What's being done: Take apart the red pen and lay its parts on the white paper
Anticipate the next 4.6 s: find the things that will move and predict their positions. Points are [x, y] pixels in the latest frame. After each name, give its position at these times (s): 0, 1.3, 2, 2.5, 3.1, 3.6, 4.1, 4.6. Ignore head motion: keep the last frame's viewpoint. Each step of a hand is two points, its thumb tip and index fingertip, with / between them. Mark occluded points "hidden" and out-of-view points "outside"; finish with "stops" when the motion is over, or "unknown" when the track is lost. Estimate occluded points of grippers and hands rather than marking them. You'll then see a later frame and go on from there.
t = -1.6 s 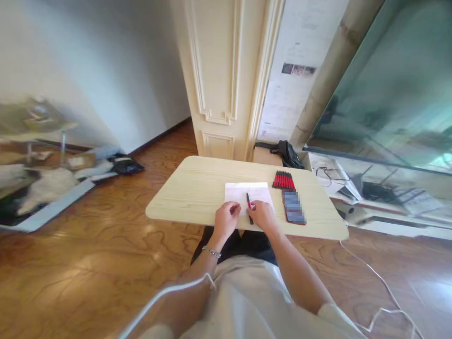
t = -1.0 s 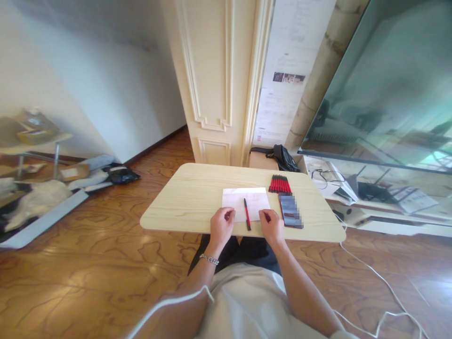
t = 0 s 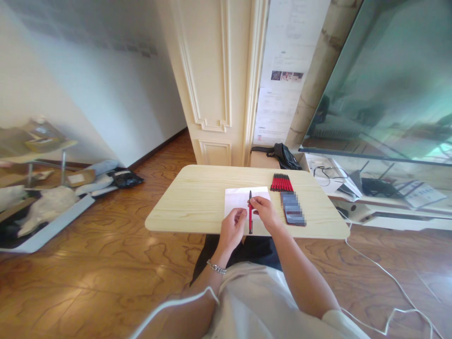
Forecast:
red pen barrel: [251, 219] [252, 233] [252, 235] [252, 234] [252, 234] [250, 240] [243, 241] [246, 239]
black pen grip tip: [251, 197] [253, 210] [253, 211] [253, 207] [252, 207] [257, 197] [245, 204] [246, 207]
thin ink refill: hidden hidden hidden hidden hidden [254, 211] [243, 212] [247, 217]
left hand: [245, 213]/[247, 213] [254, 220]/[258, 224] [254, 220]/[257, 222] [254, 221]/[256, 222] [254, 221]/[256, 219] [254, 224]/[255, 220] [245, 224]/[246, 219] [249, 223]/[250, 219]
right hand: [251, 200]/[249, 205] [255, 203]/[252, 204] [255, 203]/[251, 206] [252, 206]/[251, 207] [251, 208]/[251, 206] [259, 194]/[256, 192] [244, 206]/[246, 207] [248, 209]/[247, 211]

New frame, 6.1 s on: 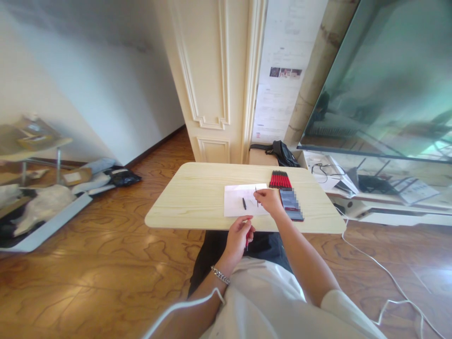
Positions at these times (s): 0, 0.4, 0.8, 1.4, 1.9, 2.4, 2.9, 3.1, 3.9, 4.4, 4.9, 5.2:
red pen barrel: [247, 239] [246, 239] [246, 238] [248, 234] [249, 237] [247, 235] [251, 218] [264, 200] stops
left hand: [252, 222]/[253, 219] [249, 220]/[251, 218] [249, 220]/[250, 216] [250, 219]/[246, 211] [252, 221]/[250, 213] [250, 219]/[250, 216] [248, 217]/[244, 209] [250, 218]/[247, 212] [233, 209]/[233, 206] [235, 212]/[236, 211] stops
right hand: [254, 194]/[254, 198] [252, 200]/[254, 201] [257, 197]/[254, 200] [252, 217]/[247, 223] [257, 203]/[256, 204] [258, 200]/[257, 202] [254, 220]/[253, 220] [265, 205]/[264, 203] [265, 207]/[264, 213] [264, 209]/[268, 220] [307, 198]/[301, 197] [310, 205]/[304, 201]

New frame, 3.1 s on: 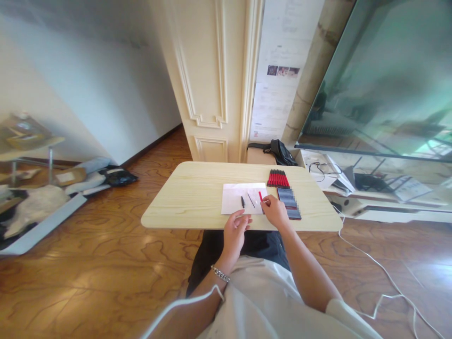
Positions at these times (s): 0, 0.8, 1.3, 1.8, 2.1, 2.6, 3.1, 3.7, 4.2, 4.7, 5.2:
red pen barrel: [262, 200] [260, 202] [260, 202] [260, 202] [260, 202] [259, 201] [257, 200] [238, 208] [242, 208] [245, 212] [246, 213]
left hand: [248, 218]/[245, 212] [232, 209]/[231, 206] [234, 212]/[234, 211] [233, 212]/[233, 211] [232, 212]/[231, 210] [233, 212]/[232, 210] [244, 210]/[244, 205] [242, 208]/[240, 204] [246, 211]/[244, 206] [249, 215]/[250, 209] [250, 216]/[251, 210]
right hand: [263, 204]/[263, 203] [263, 206]/[262, 213] [263, 208]/[266, 219] [305, 197]/[299, 196] [308, 204]/[302, 200] [261, 199]/[262, 200] [256, 194]/[257, 200] [256, 200]/[254, 200] [256, 197]/[253, 199] [250, 202]/[247, 201] [251, 205]/[249, 204]

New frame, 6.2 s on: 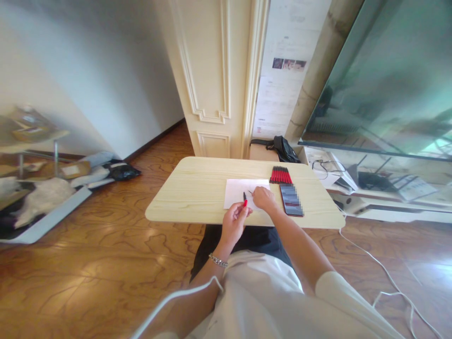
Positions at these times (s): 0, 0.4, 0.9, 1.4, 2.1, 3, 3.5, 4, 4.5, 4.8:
thin ink refill: [251, 193] [257, 188] [252, 194] [251, 198] [242, 197] [251, 198] [251, 198] [251, 198] [243, 195] [241, 196]
right hand: [254, 195]/[255, 195] [258, 186]/[255, 186] [252, 197]/[250, 197] [251, 205]/[250, 206] [249, 197]/[248, 198] [257, 186]/[255, 188] [256, 187]/[255, 188] [255, 187]/[254, 189] [245, 196]/[244, 195] [242, 196]/[245, 198]

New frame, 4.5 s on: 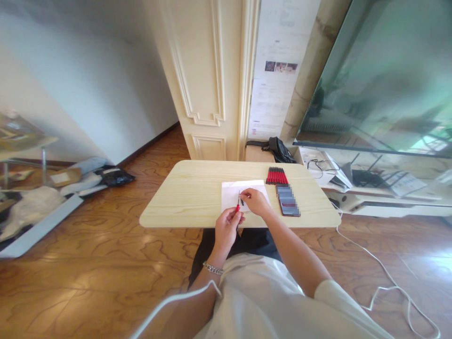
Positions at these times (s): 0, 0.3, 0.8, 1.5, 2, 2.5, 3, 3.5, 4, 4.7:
red pen barrel: [236, 211] [235, 211] [242, 212] [244, 215] [244, 214] [244, 214] [244, 215] [244, 215] [244, 214] [248, 219]
black pen grip tip: [242, 201] [238, 197] [253, 189] [253, 189] [256, 188] [255, 190] [254, 191] [255, 191] [250, 197] [250, 203]
thin ink refill: [239, 197] [237, 199] [245, 199] [248, 201] [249, 201] [249, 202] [250, 203] [250, 203] [247, 206] hidden
left hand: [241, 214]/[240, 210] [239, 214]/[239, 211] [246, 216]/[245, 212] [247, 217]/[246, 214] [247, 218]/[246, 215] [248, 218]/[247, 215] [248, 219]/[247, 216] [248, 219]/[247, 215] [248, 218]/[247, 214] [251, 220]/[250, 218]
right hand: [241, 197]/[241, 197] [238, 198]/[241, 200] [256, 183]/[255, 179] [258, 183]/[259, 180] [260, 183]/[261, 180] [259, 184]/[260, 181] [258, 185]/[259, 181] [258, 185]/[259, 181] [251, 193]/[252, 189] [249, 203]/[246, 200]

